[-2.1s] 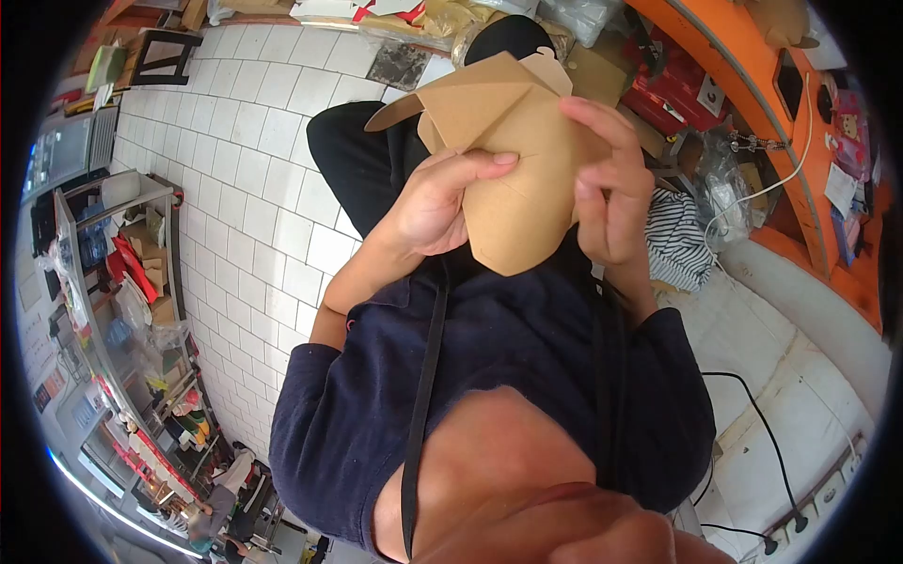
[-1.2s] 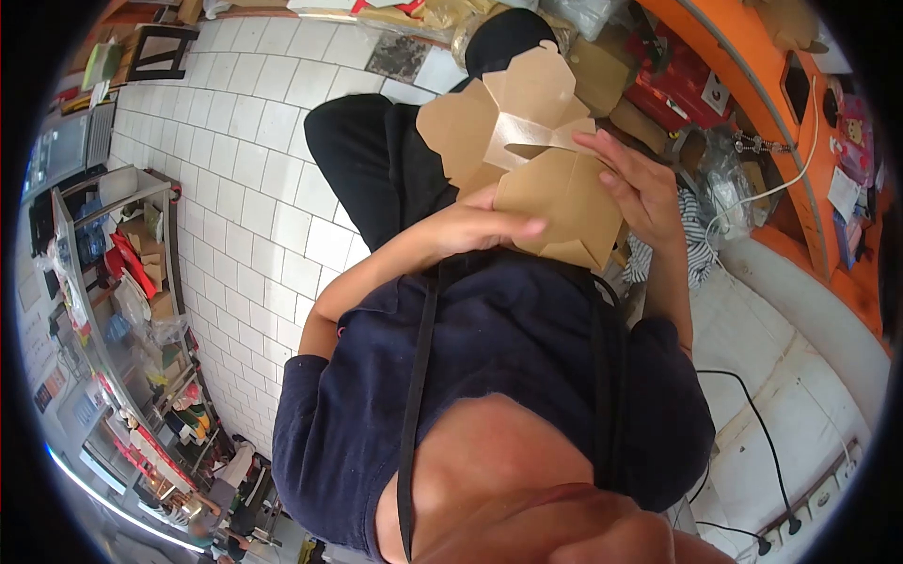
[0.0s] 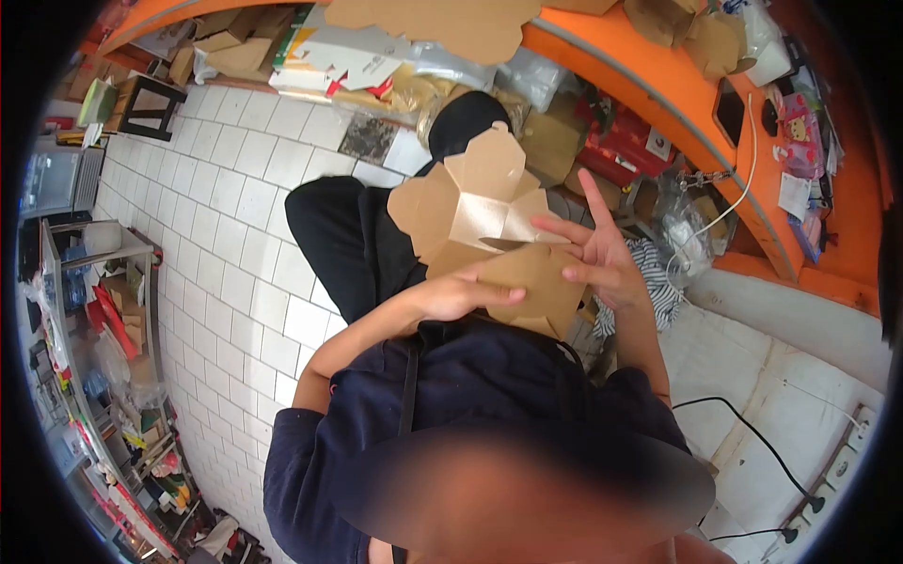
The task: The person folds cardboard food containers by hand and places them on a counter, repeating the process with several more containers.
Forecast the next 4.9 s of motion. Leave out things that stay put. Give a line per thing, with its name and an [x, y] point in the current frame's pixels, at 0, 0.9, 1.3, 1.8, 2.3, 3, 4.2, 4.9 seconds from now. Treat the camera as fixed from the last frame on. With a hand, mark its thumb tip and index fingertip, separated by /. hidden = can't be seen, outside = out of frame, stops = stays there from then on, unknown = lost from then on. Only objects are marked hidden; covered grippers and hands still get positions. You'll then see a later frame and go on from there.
brown cardboard food container: [536, 286] outside hidden hidden hidden hidden hidden hidden
brown cardboard food container: [477, 211] [474, 209] [459, 208] [506, 216] [487, 206] [478, 208] [501, 267] [521, 272]
left hand: [522, 290]/[540, 260] [511, 279]/[516, 226] [493, 260]/[499, 249] [481, 266]/[483, 259] [426, 193]/[494, 186] [461, 235]/[481, 211] [474, 268]/[492, 255] [502, 276]/[521, 249]
right hand: [568, 258]/[557, 199] [648, 96]/[710, 60] [572, 219]/[559, 179] [561, 223]/[561, 205] [526, 291]/[529, 257] [515, 250]/[534, 246] [521, 215]/[503, 198] [558, 241]/[543, 234]

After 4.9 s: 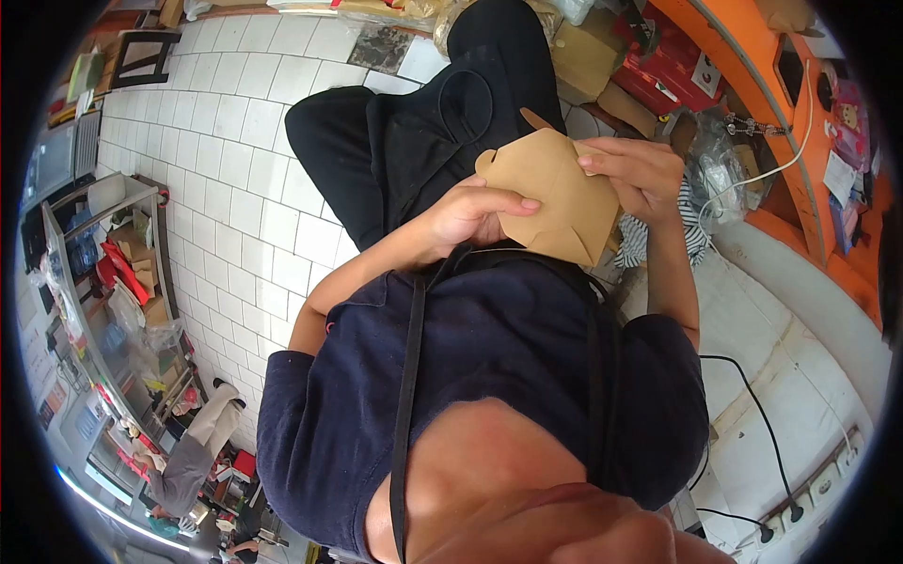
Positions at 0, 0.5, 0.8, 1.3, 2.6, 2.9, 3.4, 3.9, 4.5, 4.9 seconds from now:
brown cardboard food container: [553, 195] [542, 178] [501, 91] [490, 158] [540, 191] [536, 197] [530, 192] [525, 156] outside hidden
left hand: [531, 199]/[554, 168] [429, 111]/[556, 109] [455, 58]/[551, 62] [481, 176]/[511, 135] [520, 207]/[546, 163] [513, 219]/[538, 167] [505, 203]/[541, 167] [508, 215]/[534, 200] [474, 19]/outside unknown
right hand: [600, 163]/[583, 154] [590, 217]/[602, 140] [540, 213]/[538, 149] [556, 196]/[584, 210] [594, 168]/[574, 148] [592, 188]/[575, 153] [590, 182]/[568, 143] [573, 210]/[549, 90] unknown

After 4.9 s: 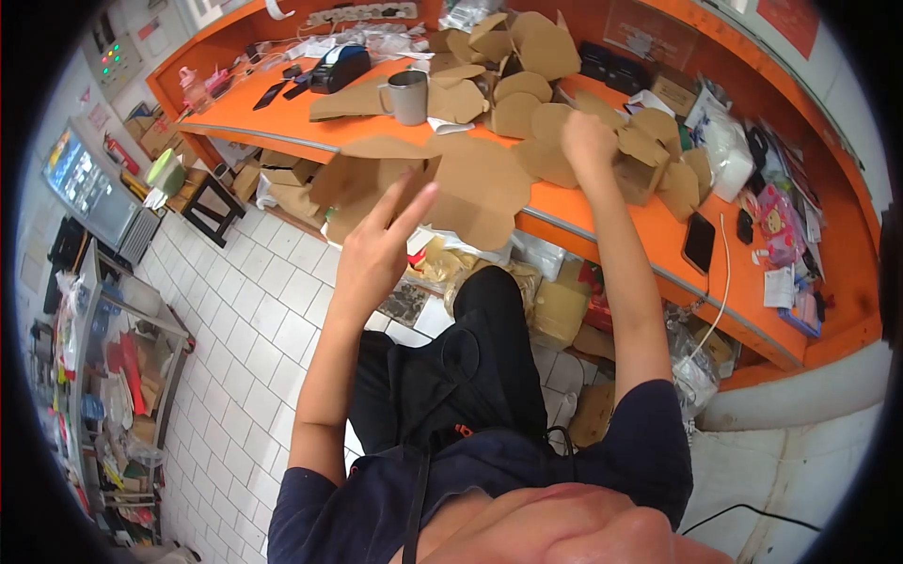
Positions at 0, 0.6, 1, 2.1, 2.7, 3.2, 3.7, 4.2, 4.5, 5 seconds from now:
brown cardboard food container: [360, 195] [504, 151] [611, 139] [584, 174] hidden hidden hidden hidden hidden hidden
flat brown cardboard container blank: [466, 183] [466, 183] [466, 183] [476, 320] [492, 344] [489, 342] [491, 331] [487, 334] [480, 334] [483, 326]
brown cardboard food container: [557, 141] [593, 157] [662, 195] [650, 194] hidden hidden hidden hidden hidden hidden
left hand: [394, 217]/[410, 174] [537, 182]/[547, 172] [602, 181]/[634, 183] [403, 309]/[402, 248] [460, 392]/[476, 382] [467, 383]/[469, 373] [470, 373]/[468, 366] [467, 383]/[485, 376] [437, 356]/[440, 353] [471, 361]/[481, 347]
right hand: [576, 117]/[575, 125] [632, 169]/[635, 170] [689, 195]/[701, 198] [576, 307]/[573, 310] [565, 395]/[553, 378] [520, 386]/[520, 380] [518, 385]/[523, 365] [480, 395]/[484, 393] [535, 383]/[510, 363] [526, 358]/[515, 343]

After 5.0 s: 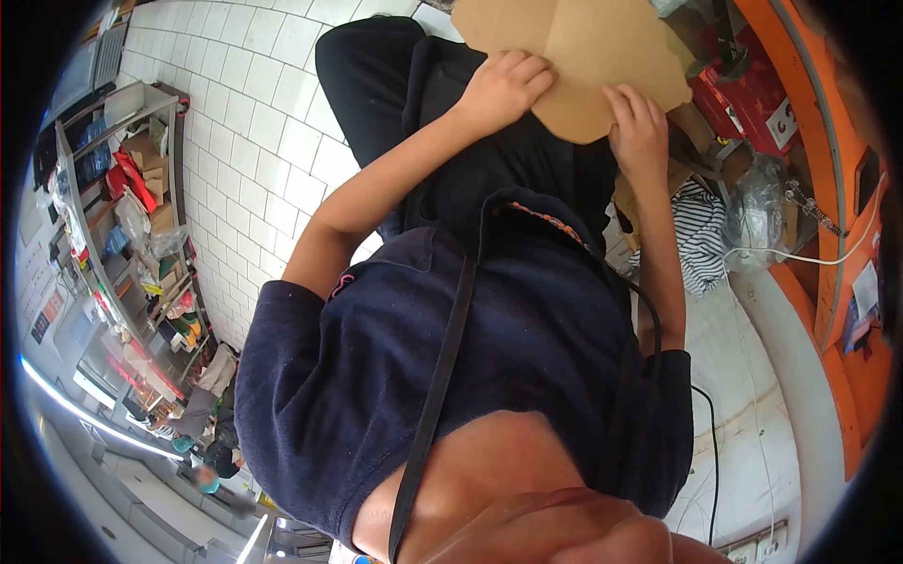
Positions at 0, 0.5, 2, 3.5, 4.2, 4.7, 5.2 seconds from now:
flat brown cardboard container blank: [578, 54] [570, 75] [568, 76] [578, 76] [587, 84] [577, 82] [604, 70]
left hand: [535, 87]/[556, 72] [547, 121]/[528, 94] [522, 112]/[536, 102] [520, 72]/[502, 60] [534, 141]/[556, 134] [519, 115]/[534, 115] [543, 95]/[557, 87]
right hand: [619, 113]/[611, 86] [594, 134]/[609, 126] [617, 138]/[610, 115] [584, 139]/[600, 134] [592, 176]/[576, 135] [641, 115]/[628, 93] [610, 146]/[612, 130]

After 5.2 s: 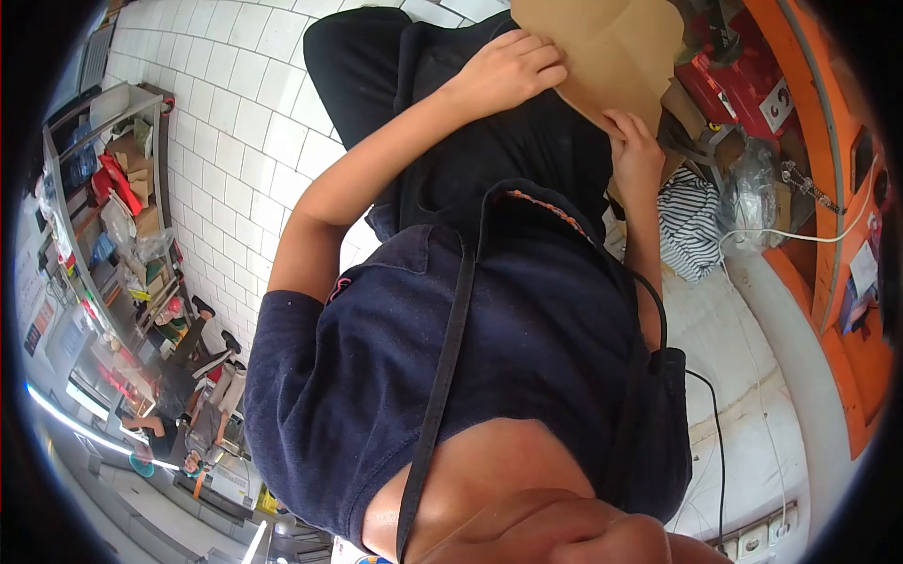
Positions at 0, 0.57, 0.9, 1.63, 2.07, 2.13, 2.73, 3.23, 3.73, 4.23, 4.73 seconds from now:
flat brown cardboard container blank: [604, 49] [598, 36] [591, 50] [607, 91] [588, 61] [561, 1] [503, 17] [395, 14] [463, 96] [431, 85] [419, 87]
left hand: [542, 73]/[558, 65] [586, 77]/[575, 36] [530, 62]/[523, 49] [495, 136]/[498, 46] outside outside [386, 54]/[375, 19] [482, 121]/[503, 73] [281, 59]/[324, 2] [275, 88]/[269, 30] [278, 91]/[277, 37]
right hand: [610, 126]/[612, 110] [608, 82]/[636, 77] [628, 125]/[634, 113] [661, 145]/[676, 145] [682, 69]/[752, 68] [683, 67]/[774, 85] [619, 73]/[648, 41] [522, 82]/[555, 59] [586, 91]/[616, 47] [634, 87]/[604, 54] [621, 71]/[599, 56]

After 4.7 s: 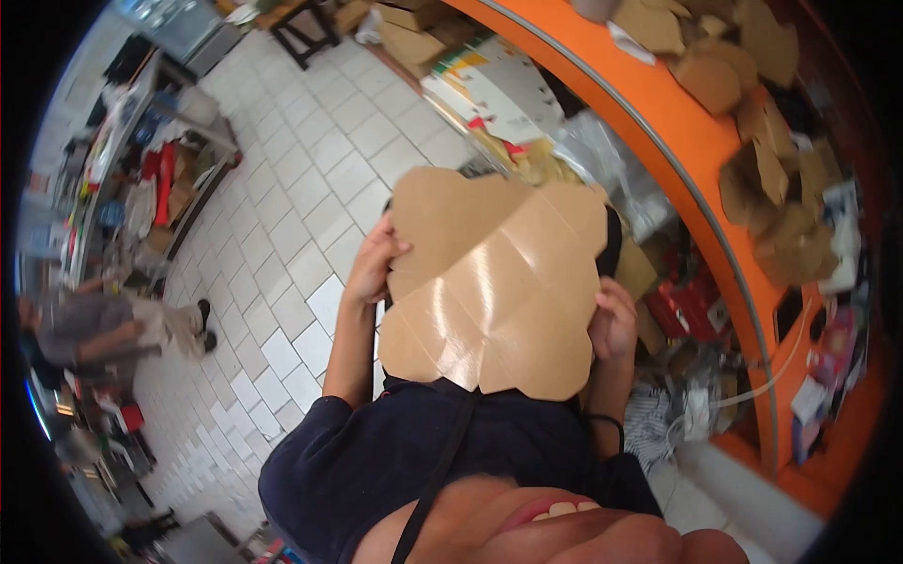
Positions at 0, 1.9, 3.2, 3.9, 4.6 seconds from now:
flat brown cardboard container blank: [491, 282] [452, 252] [513, 305] [478, 329] [462, 348]
left hand: [408, 240]/[418, 203] [372, 227]/[386, 212] [443, 275]/[457, 256] [501, 315]/[499, 234] [503, 317]/[486, 231]
right hand: [602, 295]/[591, 286] [540, 248]/[539, 224] [615, 304]/[623, 282] [525, 323]/[524, 305] [507, 351]/[507, 330]

